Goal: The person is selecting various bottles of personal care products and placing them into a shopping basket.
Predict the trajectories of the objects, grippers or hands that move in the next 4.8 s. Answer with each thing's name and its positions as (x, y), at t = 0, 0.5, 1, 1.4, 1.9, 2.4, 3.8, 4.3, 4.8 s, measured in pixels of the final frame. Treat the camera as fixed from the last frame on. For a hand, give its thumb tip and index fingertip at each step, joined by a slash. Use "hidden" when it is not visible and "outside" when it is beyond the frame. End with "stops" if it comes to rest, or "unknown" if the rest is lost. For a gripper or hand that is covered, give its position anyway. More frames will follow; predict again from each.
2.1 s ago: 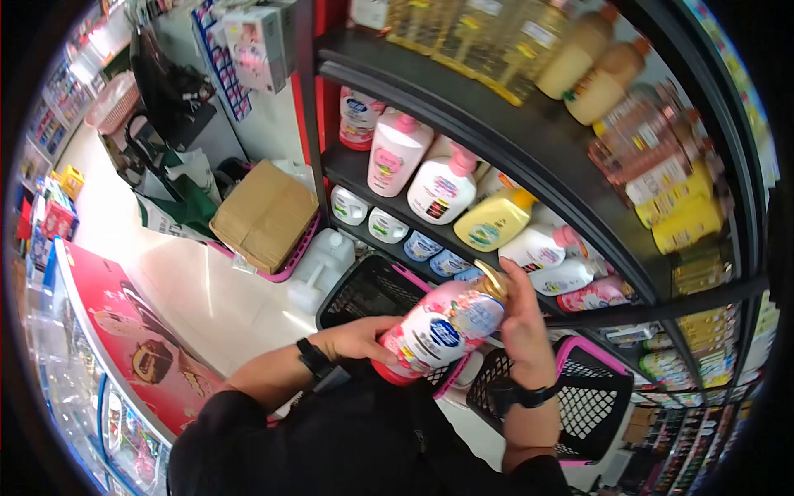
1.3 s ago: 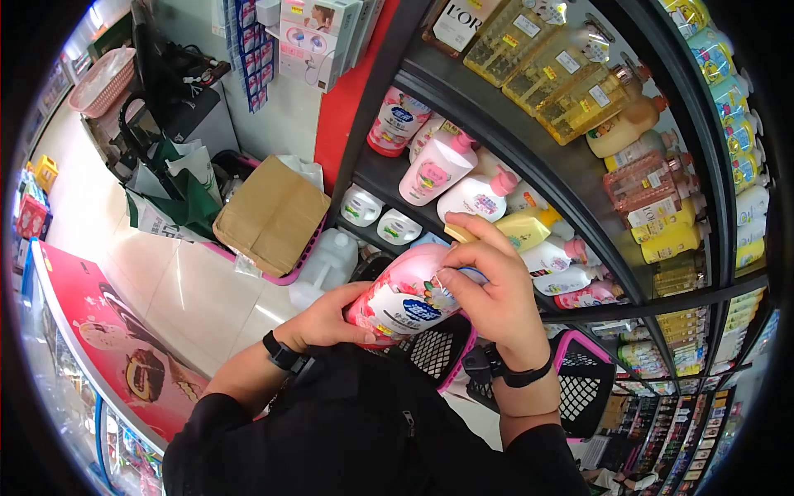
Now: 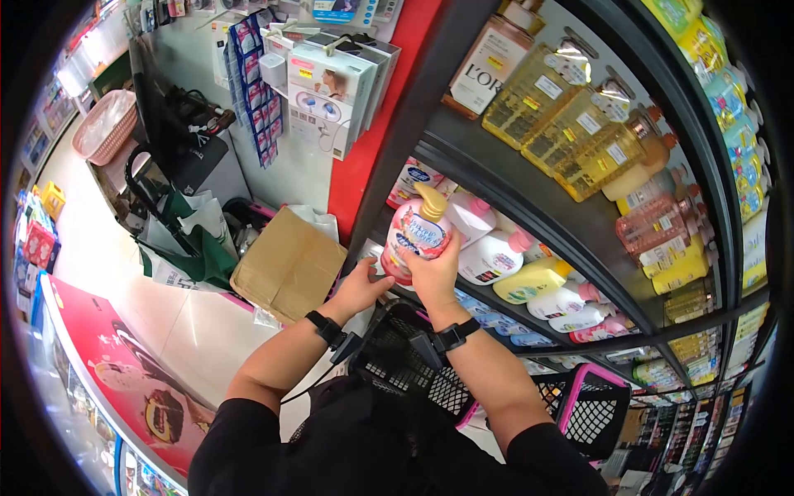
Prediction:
pink and white body wash bottle with gold pump: (416, 236) (407, 202) (410, 198) (410, 198) (409, 201) stops
left hand: (392, 281)/(372, 261) (354, 345)/(349, 343) (360, 254)/(336, 215) (388, 233)/(372, 204) (387, 230)/(382, 203) (387, 232)/(386, 208) (368, 410)/(360, 409) (390, 426)/(384, 424) (369, 443)/(362, 447)
right hand: (401, 249)/(444, 224) (395, 210)/(429, 193) (393, 204)/(429, 180) (397, 207)/(426, 192) (388, 217)/(411, 209) (447, 381)/(448, 383) (568, 426)/(562, 416) (546, 421)/(548, 419) (528, 416)/(528, 414)

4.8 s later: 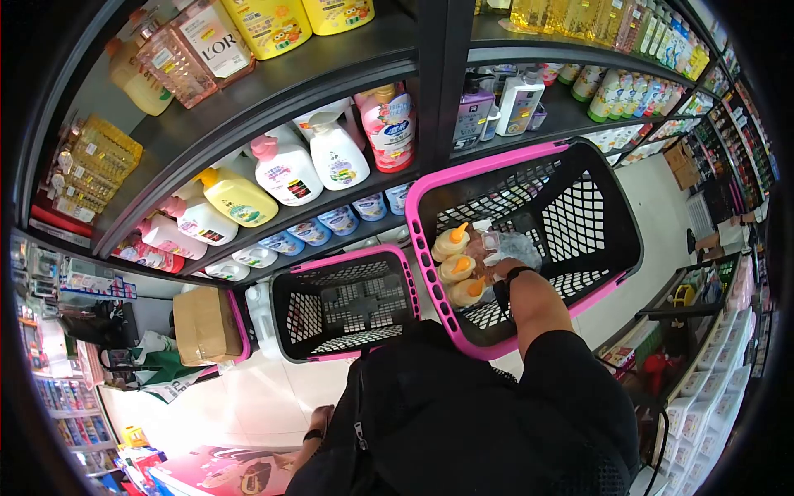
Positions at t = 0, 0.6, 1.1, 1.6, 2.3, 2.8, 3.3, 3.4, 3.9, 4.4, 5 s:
pink L'Oreal pump bottle: hidden (494, 257) (510, 260) (312, 358) (221, 353) (190, 343) (146, 309) (129, 292) (70, 231) (81, 191) (79, 189)
left hand: (334, 405)/(337, 411) (332, 386)/(332, 386) (354, 299)/(351, 284) (298, 359)/(357, 324) (248, 386)/(273, 343) (216, 363)/(223, 343) (180, 332)/(181, 298) (158, 319)/(158, 282) (100, 247)/(90, 215) (105, 202)/(107, 178) (111, 202)/(110, 182)
right hand: (482, 273)/(489, 268) (518, 269)/(529, 268) (555, 250)/(546, 226) (361, 315)/(309, 260) (241, 345)/(233, 312) (200, 336)/(199, 310) (163, 321)/(157, 282) (156, 310)/(150, 265) (94, 246)/(85, 202) (97, 200)/(97, 164) (110, 193)/(110, 160)

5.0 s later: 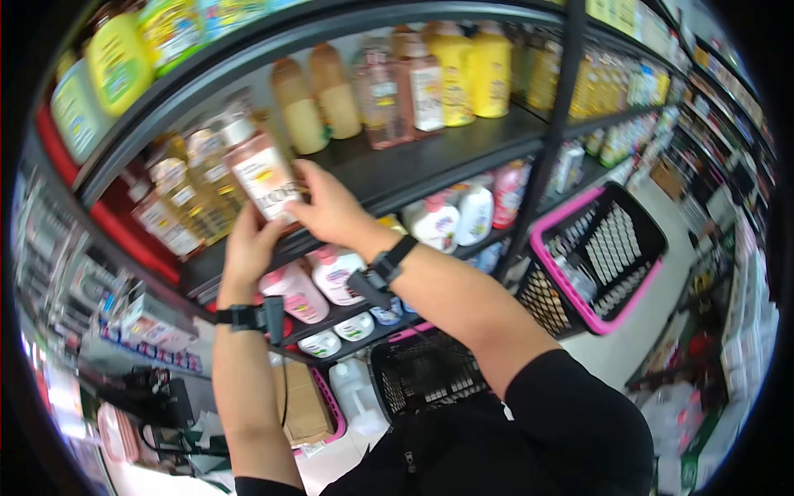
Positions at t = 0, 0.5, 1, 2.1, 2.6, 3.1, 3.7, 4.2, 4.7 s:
pink L'Oreal pump bottle: (264, 176) (283, 178) (264, 182) stops
pink L'Oreal pump bottle: hidden hidden hidden (574, 281) (636, 233) (587, 329) (530, 331) (442, 328) (325, 315)
left hand: (283, 217)/(277, 196) (275, 223)/(268, 203) (259, 231)/(218, 225) (430, 424)/(419, 428) (546, 300)/(538, 283) (554, 330)/(569, 330) (499, 345)/(513, 328) (438, 337)/(485, 342) (361, 366)/(318, 313)
right hand: (291, 204)/(295, 168) (489, 321)/(484, 312) (594, 251)/(592, 243) (576, 285)/(572, 281) (645, 240)/(640, 234) (629, 306)/(622, 304) (573, 299)/(573, 278) (491, 328)/(420, 266) (313, 342)/(278, 276)

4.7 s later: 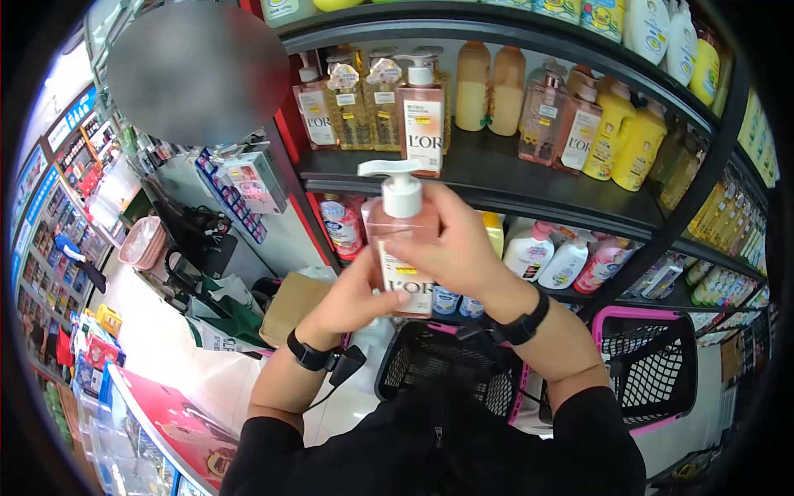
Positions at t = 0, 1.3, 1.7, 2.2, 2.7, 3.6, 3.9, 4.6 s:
pink L'Oreal pump bottle: (403, 254) (369, 120) (371, 120) (371, 120) stops
clear pink petal shower gel bottle with tag: hidden hidden hidden hidden hidden hidden (594, 372) (648, 358)
left hand: (407, 300)/(403, 242) (378, 141)/(378, 126) (380, 145)/(375, 124) (373, 171)/(369, 148) (361, 169)/(354, 144) (388, 437)/(383, 443) (387, 453)/(378, 457) (572, 365)/(572, 343)
right hand: (392, 249)/(398, 189) (421, 158)/(441, 132) (422, 160)/(444, 134) (424, 160)/(442, 137) (469, 251)/(486, 218) (600, 373)/(606, 366) (596, 381)/(601, 367) (662, 368)/(671, 355)

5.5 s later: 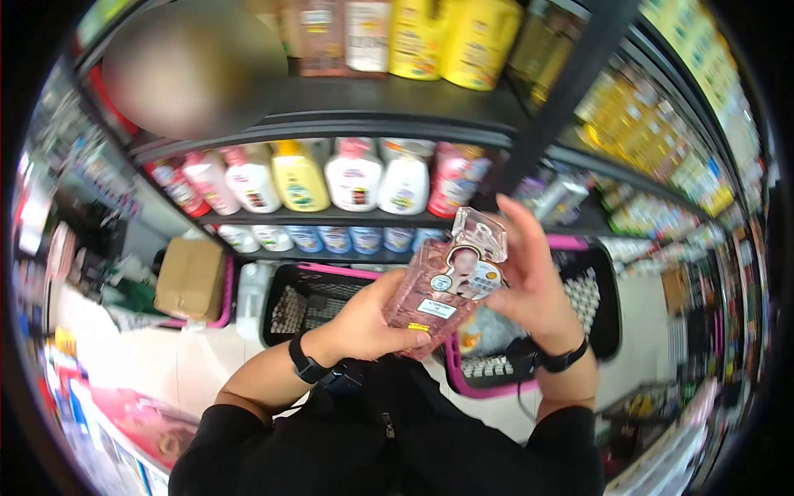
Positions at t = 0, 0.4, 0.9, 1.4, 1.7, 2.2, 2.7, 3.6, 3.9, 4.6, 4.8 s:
clear pink petal shower gel bottle with tag: (440, 288) (239, 235) (94, 196) (99, 122) (116, 108) (120, 108) (129, 104) stops
left hand: (425, 338)/(428, 279) (271, 283)/(260, 220) (124, 230)/(125, 192) (122, 139)/(121, 115) (134, 127)/(138, 103) (137, 127)/(142, 102) (139, 122)/(145, 104) (252, 339)/(251, 343) (251, 381)/(250, 382) (249, 391)/(248, 391) (252, 368)/(247, 363)
right hand: (481, 304)/(499, 199) (278, 304)/(277, 226) (126, 228)/(133, 181) (282, 313)/(298, 296) (349, 366)/(357, 367) (358, 379)/(366, 378) (355, 383)/(361, 389) (500, 294)/(509, 283) (487, 293)/(504, 278) (488, 300)/(492, 298) (497, 297)/(503, 298)

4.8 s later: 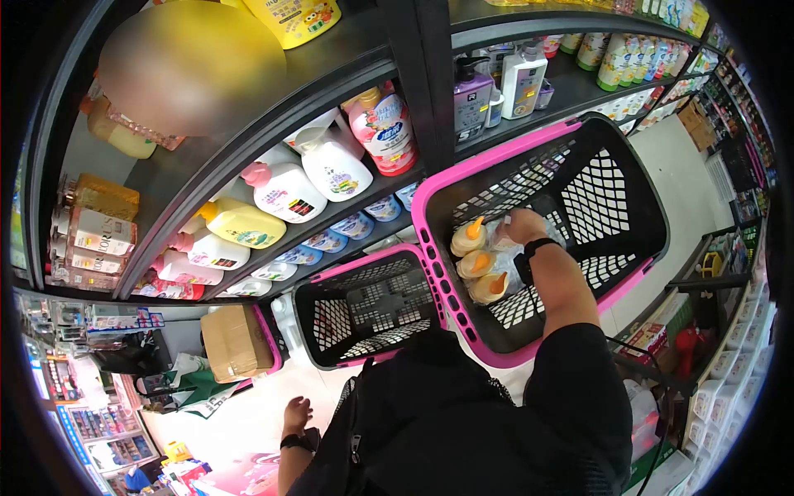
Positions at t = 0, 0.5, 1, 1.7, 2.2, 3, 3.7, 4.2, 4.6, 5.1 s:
pink L'Oreal pump bottle: (502, 233) (494, 224) (232, 347) (102, 320) (83, 302) (79, 302) (82, 294) stops
left hand: (308, 400)/(304, 396) (338, 305)/(327, 272) (266, 360)/(258, 322) (122, 338)/(111, 319) (94, 312)/(82, 285) (99, 300)/(97, 279) (97, 303)/(95, 280) (100, 298)/(94, 279) stops
right hand: (506, 226)/(514, 222) (540, 206)/(561, 199) (207, 349)/(215, 318) (115, 345)/(107, 319) (99, 319)/(94, 302) (99, 312)/(86, 300) (112, 310)/(91, 293) (121, 319)/(106, 303) (72, 302)/(56, 300) (67, 288)/(59, 282)

